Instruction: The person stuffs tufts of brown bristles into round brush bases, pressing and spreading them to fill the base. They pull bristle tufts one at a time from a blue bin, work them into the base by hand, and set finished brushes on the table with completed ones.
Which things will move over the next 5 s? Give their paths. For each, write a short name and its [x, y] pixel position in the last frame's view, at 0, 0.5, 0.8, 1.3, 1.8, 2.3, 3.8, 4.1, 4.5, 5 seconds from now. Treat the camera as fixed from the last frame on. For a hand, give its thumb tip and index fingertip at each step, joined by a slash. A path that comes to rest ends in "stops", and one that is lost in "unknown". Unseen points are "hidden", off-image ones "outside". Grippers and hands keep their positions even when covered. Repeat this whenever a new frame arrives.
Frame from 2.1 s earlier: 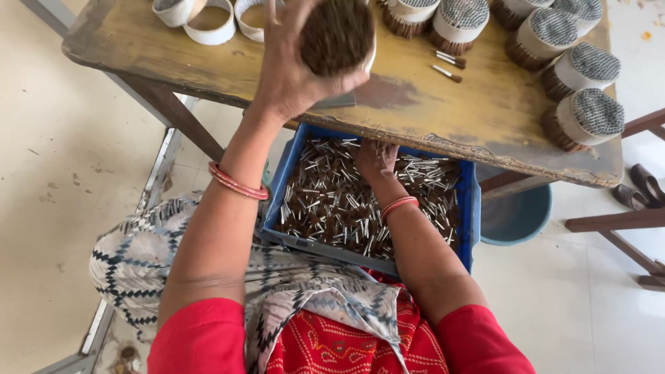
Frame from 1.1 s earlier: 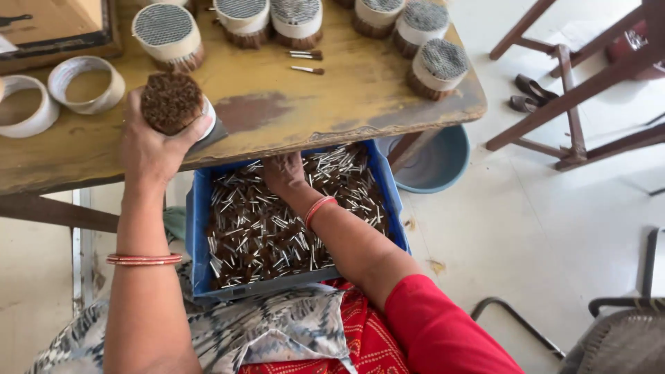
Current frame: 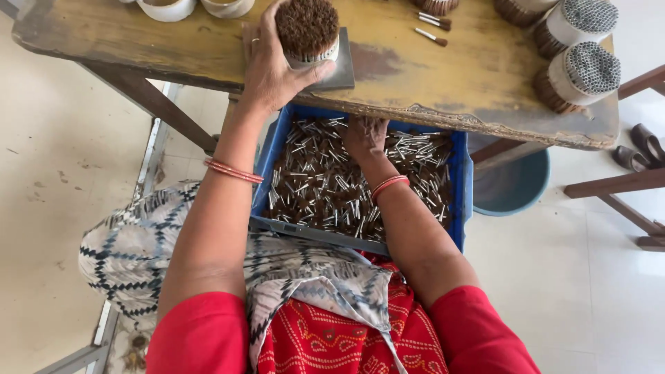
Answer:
round bundle of brown bristle tufts in a white ring: [309, 32] [322, 28] [317, 49] [320, 40] [314, 4] [326, 52] [276, 80] [255, 105] [345, 54] outside
left hand: [330, 71]/[279, 4] [340, 55]/[303, 2] [343, 79]/outside [339, 68]/[293, 11] [337, 38]/outside [344, 85]/[313, 19] [210, 71]/[262, 55] [220, 109]/[230, 74] [277, 149]/[301, 127] [319, 197]/[337, 186]
right hand: [339, 126]/[354, 100] [337, 127]/[357, 101] [339, 128]/[356, 101] [339, 130]/[357, 100] [341, 128]/[360, 101] [340, 129]/[360, 100] [293, 150]/[292, 133] [259, 136]/[270, 88] [302, 77]/[340, 1] outside

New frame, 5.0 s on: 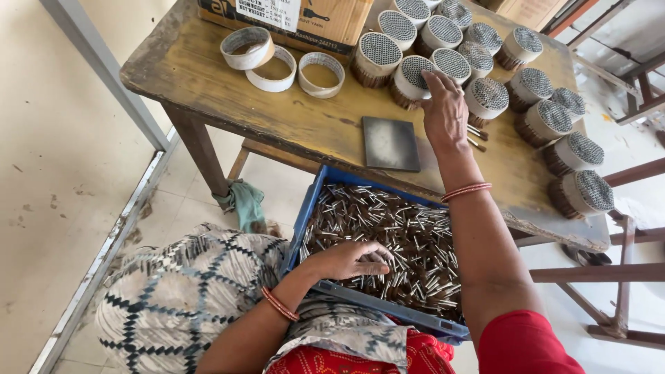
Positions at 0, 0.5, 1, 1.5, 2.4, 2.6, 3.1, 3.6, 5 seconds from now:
round bundle of brown bristle tufts in a white ring: [414, 81] [414, 97] stops
empty white tape ring: [321, 75] [330, 67] [474, 168] [529, 194] stops
bunch of brown bristle tufts with metal ferrules: hidden hidden hidden hidden hidden hidden [415, 246] [396, 241] [398, 232]
left hand: [387, 271]/[389, 259] [383, 277]/[385, 262] [390, 288]/[388, 270] [366, 224]/[360, 201] [342, 270]/[360, 207] [340, 257]/[353, 209] [411, 262]/[408, 246] [406, 238]/[402, 238] [409, 245]/[406, 228]
right hand: [420, 104]/[425, 72] [333, 96]/[334, 82] [462, 194]/[471, 178] [445, 284]/[462, 255] [448, 278]/[458, 260] [449, 278]/[457, 260] [443, 264]/[459, 230] [422, 230]/[421, 222] [422, 231]/[421, 222]

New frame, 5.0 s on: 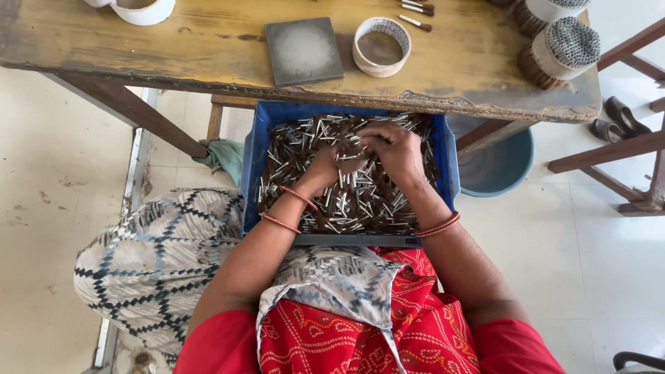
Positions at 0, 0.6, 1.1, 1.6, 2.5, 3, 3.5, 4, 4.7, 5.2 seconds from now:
bunch of brown bristle tufts with metal ferrules: [351, 154] [346, 152] [334, 145] [337, 146] [327, 143] [331, 136] [336, 142] [339, 148] [336, 143] [329, 139]
left hand: [364, 165]/[361, 148] [357, 166]/[349, 141] [344, 143]/[349, 140] [345, 160]/[342, 144] [328, 126]/[331, 126] [344, 139]/[348, 136] [349, 146]/[347, 142] [351, 161]/[347, 147] [352, 163]/[355, 144] [340, 136]/[345, 131]
right hand: [363, 144]/[359, 135] [350, 152]/[345, 140] [335, 180]/[333, 132] [343, 164]/[333, 141] [342, 176]/[326, 167] [338, 165]/[338, 144] [357, 146]/[351, 137] [349, 148]/[345, 133] [330, 179]/[333, 119] [345, 155]/[343, 139]

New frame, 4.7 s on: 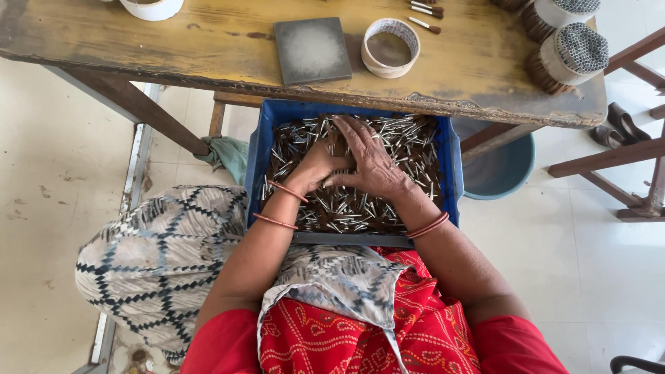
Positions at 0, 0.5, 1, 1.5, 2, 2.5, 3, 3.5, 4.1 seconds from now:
bunch of brown bristle tufts with metal ferrules: [337, 143] [330, 139] [323, 139] [337, 137] [330, 141] [329, 139] [333, 141] [334, 138] [336, 153]
left hand: [352, 163]/[355, 144] [342, 136]/[346, 131] [327, 124]/[333, 122] [332, 123]/[345, 126] [349, 155]/[345, 140] [341, 131]/[347, 126] [349, 160]/[349, 151] [345, 134]/[349, 128] [353, 165]/[356, 144]
right hand: [330, 178]/[335, 119] [346, 155]/[344, 139] [331, 180]/[322, 140] [339, 161]/[336, 147] [336, 167]/[337, 132] [338, 163]/[340, 136] [334, 172]/[339, 126] [357, 146]/[351, 136] [334, 183]/[328, 133]

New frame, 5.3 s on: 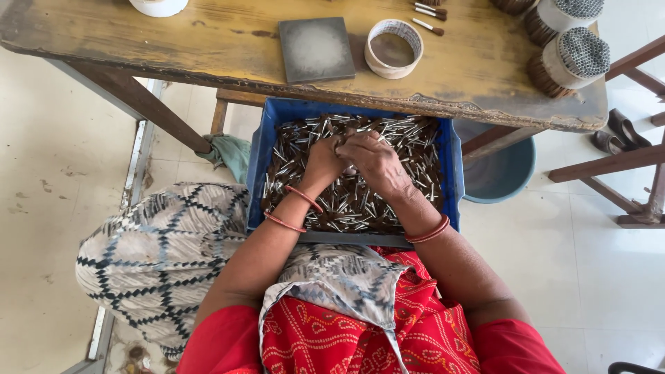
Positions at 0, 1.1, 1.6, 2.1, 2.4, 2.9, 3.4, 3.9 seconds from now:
bunch of brown bristle tufts with metal ferrules: [342, 146] [336, 142] [335, 142] [342, 144] [341, 145] [335, 141] [336, 142] [328, 139]
left hand: [356, 155]/[353, 147] [356, 157]/[353, 138] [346, 138]/[344, 127] [353, 159]/[354, 146] [354, 160]/[352, 153] [349, 141]/[347, 129] [354, 154]/[351, 138] [343, 135]/[342, 122]

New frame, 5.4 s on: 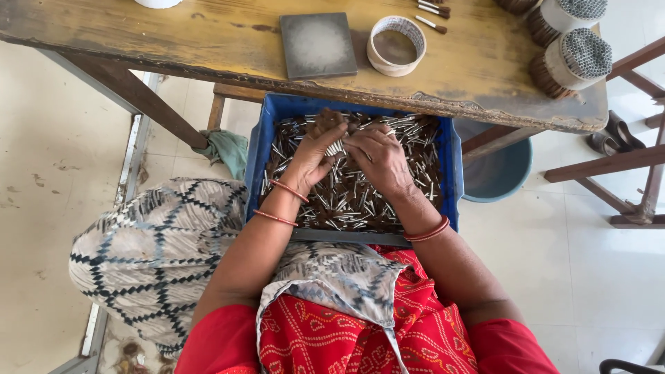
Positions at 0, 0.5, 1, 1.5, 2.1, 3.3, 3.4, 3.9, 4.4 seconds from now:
bunch of brown bristle tufts with metal ferrules: [330, 133] [339, 142] [342, 150] [340, 150] [330, 140] [356, 152] [357, 152] [342, 150] [354, 149]
left hand: [344, 130]/[341, 120] [347, 136]/[346, 126] [359, 168]/[365, 147] [358, 165]/[360, 143] [341, 134]/[347, 129] [364, 161]/[359, 121] [364, 165]/[362, 121] [353, 150]/[355, 132] [371, 162]/[362, 117]
right hand: [353, 145]/[351, 136] [364, 138]/[358, 131] [338, 182]/[333, 127] [337, 178]/[331, 128] [344, 156]/[345, 148] [357, 139]/[358, 133] [361, 135]/[363, 131] [336, 173]/[337, 127] [337, 161]/[351, 135]

